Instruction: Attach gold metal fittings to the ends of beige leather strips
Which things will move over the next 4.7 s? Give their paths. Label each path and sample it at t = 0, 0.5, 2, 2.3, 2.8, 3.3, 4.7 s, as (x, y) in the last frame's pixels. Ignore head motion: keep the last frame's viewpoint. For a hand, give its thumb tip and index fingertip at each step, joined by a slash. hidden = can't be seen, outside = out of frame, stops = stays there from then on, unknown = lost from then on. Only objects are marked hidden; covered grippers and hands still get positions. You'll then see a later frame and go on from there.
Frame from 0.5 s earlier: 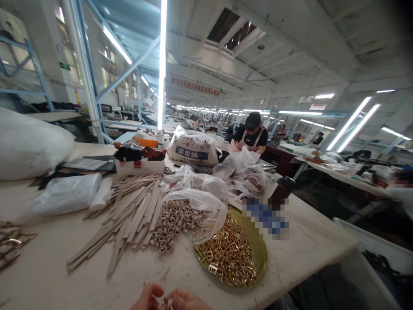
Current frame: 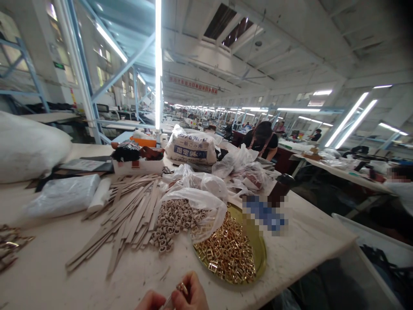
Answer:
beige leather strip with gold buckle: (174, 299) outside outside outside outside outside outside
right hand: (175, 294)/(178, 293) (173, 307)/outside (177, 305)/(175, 308) (175, 309)/outside (172, 303)/(165, 293) (180, 284)/(177, 278) (214, 258)/(215, 259)

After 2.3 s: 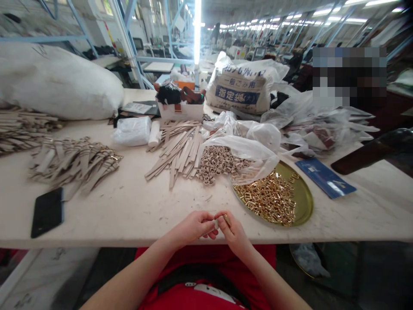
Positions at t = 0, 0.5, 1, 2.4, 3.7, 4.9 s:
beige leather strip with gold buckle: (217, 224) (218, 223) (173, 213) stops
beige leather strip: hidden hidden hidden (201, 246) (212, 221) (209, 195)
left hand: (216, 225)/(220, 228) (216, 219)/(213, 206) (174, 173)/(170, 171) (211, 227)/(218, 218) (201, 233)/(209, 223) (211, 198)/(216, 202)
right hand: (220, 218)/(216, 219) (217, 213)/(210, 206) (221, 205)/(217, 201) (252, 197)/(252, 198) (228, 206)/(230, 210) (223, 185)/(222, 193)

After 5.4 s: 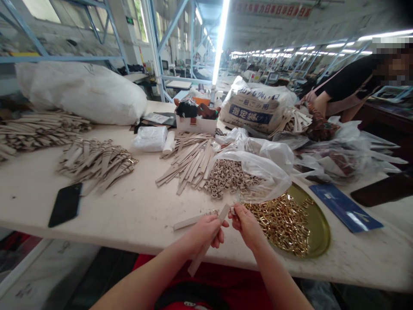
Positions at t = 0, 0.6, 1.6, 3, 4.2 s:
beige leather strip: (208, 240) (219, 225) (218, 223) (222, 233) (222, 234)
gold metal buckle: hidden hidden (227, 222) (228, 228) (219, 235)
left hand: (222, 222)/(227, 226) (222, 225)/(223, 236) (223, 225)/(221, 230) (222, 235)/(220, 244) (225, 237)/(222, 244)
right hand: (236, 204)/(233, 212) (228, 215)/(227, 213) (232, 223)/(230, 213) (232, 226)/(228, 223) (225, 232)/(224, 235)

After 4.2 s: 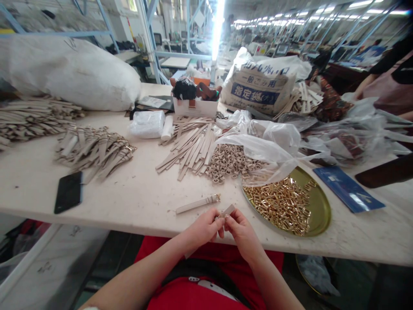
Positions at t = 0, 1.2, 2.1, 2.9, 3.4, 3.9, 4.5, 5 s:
beige leather strip: (223, 216) (226, 215) (212, 201) hidden hidden (217, 218) (219, 226) (222, 230)
gold metal buckle: (219, 218) (219, 214) hidden hidden hidden (228, 215) (233, 224) (235, 228)
left hand: (225, 219)/(223, 226) (225, 218)/(217, 223) (215, 199)/(213, 206) unknown
right hand: (226, 215)/(225, 218) (223, 216)/(225, 219) (229, 181)/(229, 185) unknown

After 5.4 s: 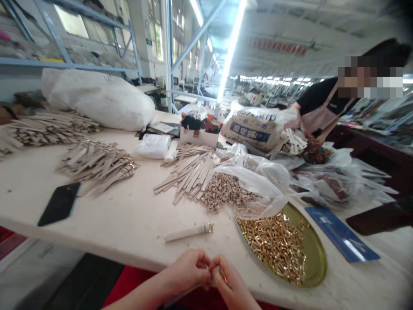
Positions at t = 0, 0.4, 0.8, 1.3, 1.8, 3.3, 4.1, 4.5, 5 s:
beige leather strip: (210, 272) (209, 265) (208, 260) (206, 249) (185, 219) stops
beige leather strip: hidden hidden hidden hidden hidden (222, 243) (193, 260) stops
gold metal buckle: (221, 272) (222, 267) (222, 259) (210, 234) (203, 218) stops
left hand: (210, 276)/(215, 272) (206, 269)/(204, 263) (207, 264)/(204, 262) (210, 254)/(209, 256) (194, 192)/(191, 192) (221, 247)/(220, 245) (205, 249)/(210, 245) (208, 244)/(212, 246) (210, 241)/(212, 244)
right hand: (215, 264)/(211, 269) (212, 261)/(206, 254) (213, 255)/(206, 247) (211, 239)/(206, 232) (215, 230)/(212, 226) (258, 234)/(259, 233) (227, 210)/(225, 203) (239, 211)/(235, 206) (224, 210)/(221, 209)

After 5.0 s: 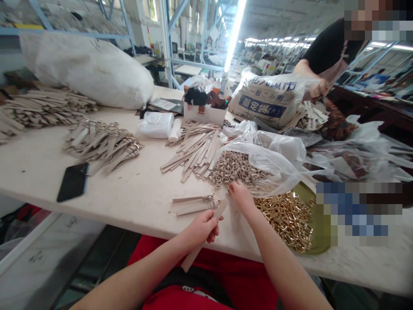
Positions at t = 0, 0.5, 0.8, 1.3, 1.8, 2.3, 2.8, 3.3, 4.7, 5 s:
beige leather strip: (205, 234) (207, 237) (215, 224) (221, 227) (218, 218) (224, 219) (220, 212) (215, 221) (222, 229) (226, 225)
gold metal buckle: hidden hidden hidden hidden hidden (264, 208) (232, 216) (229, 221) (227, 221) (222, 225)
small beige leather loop: hidden (233, 207) (230, 215) (227, 224) hidden hidden hidden hidden hidden hidden
left hand: (219, 217)/(221, 220) (222, 220)/(226, 223) (219, 222)/(218, 231) (227, 225)/(223, 231) (224, 216)/(224, 225) (231, 223)/(227, 226) (230, 217)/(225, 221) (230, 220)/(228, 225) (225, 230)/(223, 237) (226, 228)/(221, 234)
right hand: (231, 189)/(228, 188) (236, 205)/(235, 206) (232, 214)/(230, 212) (230, 223)/(229, 223) (258, 216)/(257, 215) (264, 211)/(263, 213) (230, 224)/(230, 230) (229, 226)/(228, 219) (231, 222)/(230, 224) (232, 226)/(229, 234)

